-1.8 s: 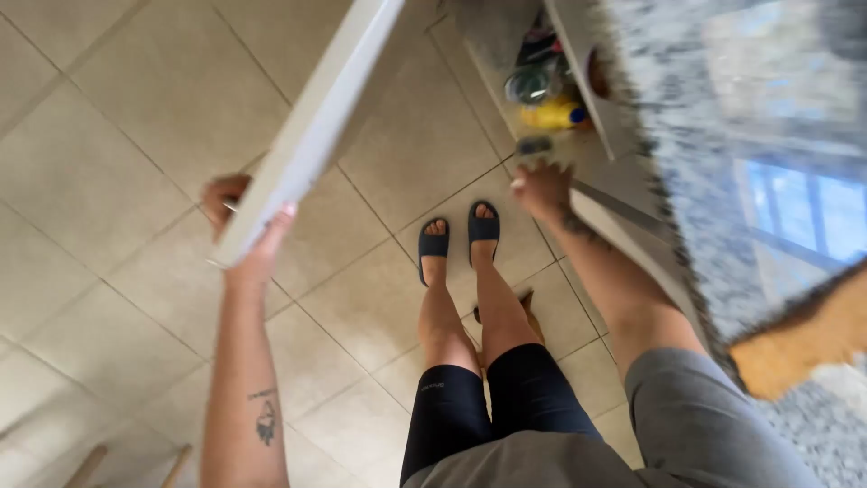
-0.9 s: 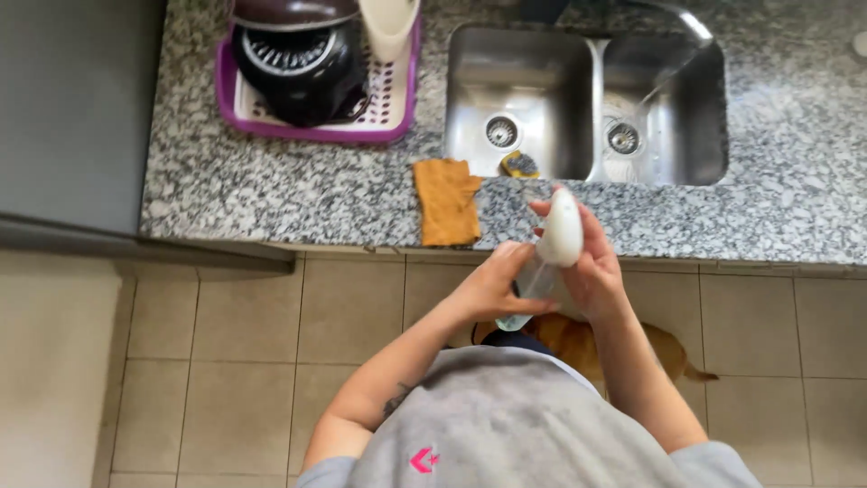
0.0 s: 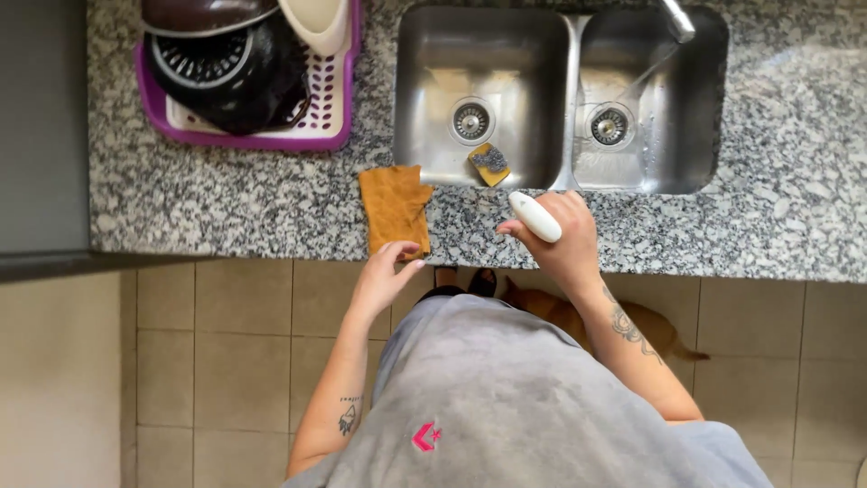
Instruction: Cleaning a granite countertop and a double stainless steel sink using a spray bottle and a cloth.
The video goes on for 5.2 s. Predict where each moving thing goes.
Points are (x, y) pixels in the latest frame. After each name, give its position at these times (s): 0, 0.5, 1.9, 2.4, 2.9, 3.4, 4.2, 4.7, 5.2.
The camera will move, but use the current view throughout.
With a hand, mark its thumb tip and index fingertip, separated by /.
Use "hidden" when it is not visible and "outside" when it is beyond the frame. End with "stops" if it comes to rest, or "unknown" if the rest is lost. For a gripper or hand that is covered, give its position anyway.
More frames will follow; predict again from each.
white cabinet door: hidden hidden hidden hidden hidden hidden (265, 267) (212, 315) (209, 309)
spray bottle with white trigger head: (542, 228) (725, 264) (691, 251) (553, 254) (763, 251) (723, 327) (397, 319) (335, 261) hidden
left hand: (422, 265)/(419, 249) (438, 226)/(435, 211) (426, 234)/(423, 220) (419, 242)/(415, 226) (385, 291)/(379, 300) (383, 261)/(361, 251) (340, 303)/(321, 286) (236, 388)/(211, 387) (223, 387)/(198, 387)
right hand: (498, 227)/(530, 218) (721, 202)/(748, 216) (659, 217)/(690, 236) (502, 241)/(534, 230) (772, 168)/(802, 195) (718, 267)/(744, 287) (401, 331)/(399, 308) (349, 259)/(351, 269) (362, 260)/(370, 265)

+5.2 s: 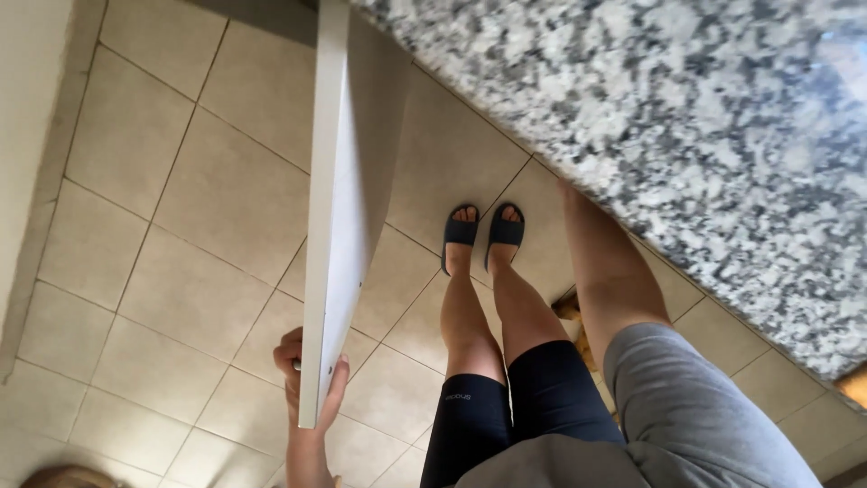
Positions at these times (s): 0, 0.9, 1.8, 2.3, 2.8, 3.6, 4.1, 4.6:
orange cleaning cloth: (855, 386) outside outside outside outside outside outside outside
left hand: (340, 360)/(305, 352) (673, 408)/(652, 327) (505, 421)/(502, 401) (502, 347)/(492, 326) (419, 471)/(411, 459) outside outside outside
right hand: (518, 193)/(519, 202) outside outside outside outside outside outside outside

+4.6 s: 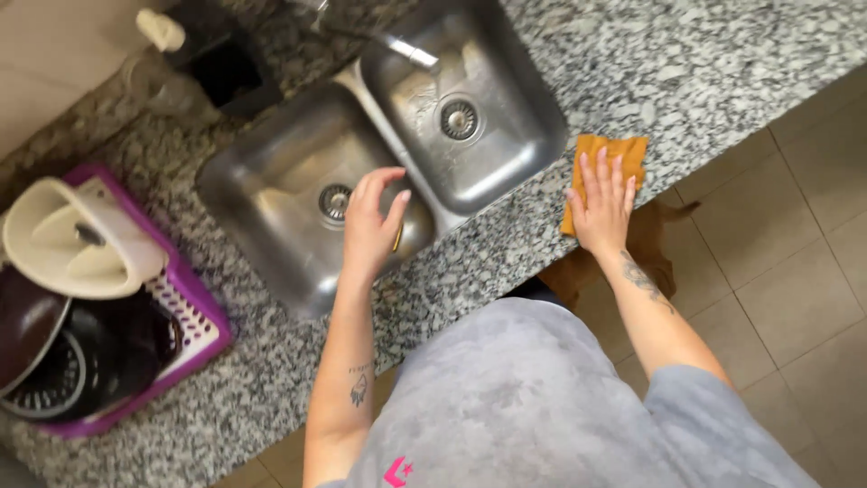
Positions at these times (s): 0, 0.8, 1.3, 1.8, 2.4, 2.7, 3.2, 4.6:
orange cleaning cloth: (604, 179) (641, 92) (634, 4) outside outside outside (364, 1) outside
salt shaker with dark cap: hidden hidden hidden outside outside (577, 60) (530, 206) (644, 135)
left hand: (406, 192)/(404, 171) (529, 171)/(525, 165) (585, 144)/(575, 140) outside outside (589, 81)/(558, 67) (552, 216)/(517, 205) (636, 174)/(622, 144)
right hand: (568, 192)/(581, 156) (645, 134)/(605, 95) (603, 12)/outside outside outside outside (354, 28)/(333, 8) outside

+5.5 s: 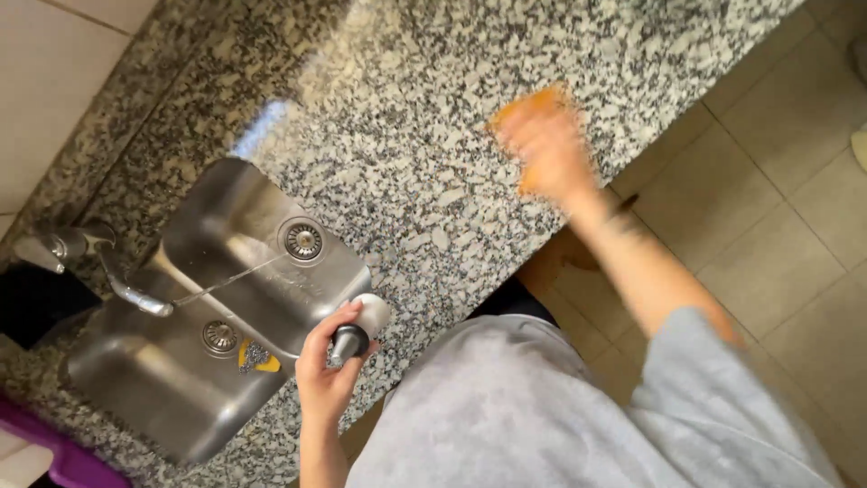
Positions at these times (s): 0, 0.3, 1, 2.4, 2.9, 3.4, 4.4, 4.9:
orange cleaning cloth: (534, 133) (570, 150) (467, 193) outside (536, 68) outside outside outside
salt shaker with dark cap: (358, 329) (356, 327) (356, 115) hidden outside stops
clear glass mug: outside outside outside outside outside outside outside (441, 73)
left hand: (376, 344)/(353, 317) (373, 338)/(351, 311) (372, 125)/(338, 98) outside outside unknown
right hand: (523, 149)/(505, 144) (583, 145)/(570, 150) (440, 224)/(422, 195) outside (499, 117)/(488, 68) outside outside outside

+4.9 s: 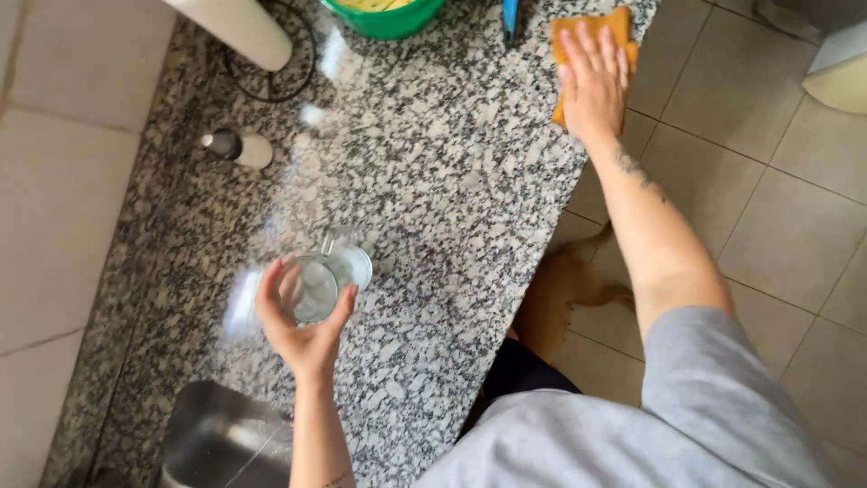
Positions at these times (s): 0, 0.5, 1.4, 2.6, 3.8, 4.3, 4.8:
orange cleaning cloth: (592, 57) (389, 395) outside stops
clear glass mug: (320, 283) (284, 464) outside outside outside outside (465, 295)
left hand: (350, 291)/(279, 264) (311, 483)/(223, 480) outside outside outside outside (396, 434)/(361, 407)
right hand: (562, 67)/(563, 36) (367, 434)/(339, 387) outside outside outside outside (482, 355)/(510, 377)

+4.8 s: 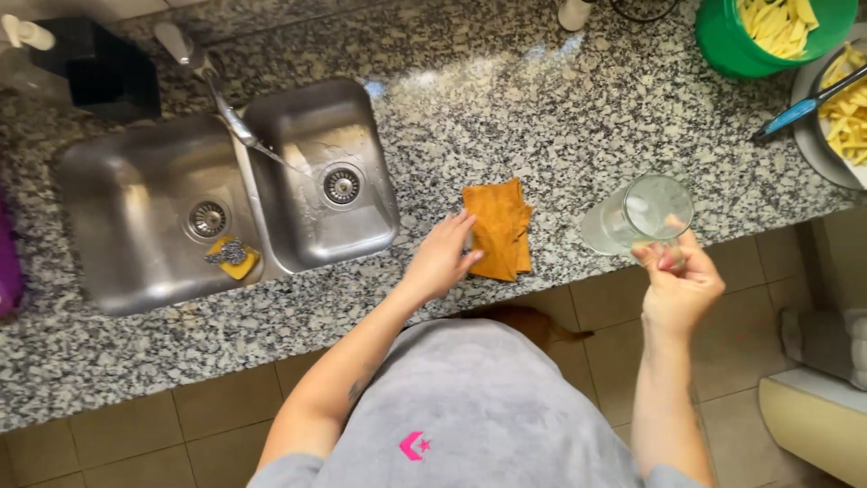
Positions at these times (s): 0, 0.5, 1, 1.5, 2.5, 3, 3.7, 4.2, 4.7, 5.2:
orange cleaning cloth: (497, 228) (522, 201) (387, 58) (370, 232) (172, 164) outside (183, 89) (35, 171) (123, 185) (195, 159)
clear glass mug: (639, 217) (649, 217) (640, 191) stops
left hand: (480, 254)/(473, 216) (539, 238)/(537, 198) (412, 61)/(387, 40) (416, 234)/(396, 205) (270, 171)/(272, 161) (191, 274)/(197, 270) (200, 276)/(209, 275) (208, 282)/(209, 282) (216, 259)/(216, 254) (299, 135)/(301, 138)
right hand: (640, 248)/(661, 270) (647, 234)/(664, 257) (632, 215)/(646, 229) (609, 263)/(637, 256) (267, 184)/(282, 159) (225, 108)/(232, 91) (230, 86)/(235, 83) (222, 153)/(228, 130) (242, 168)/(242, 153) (287, 194)/(291, 155)

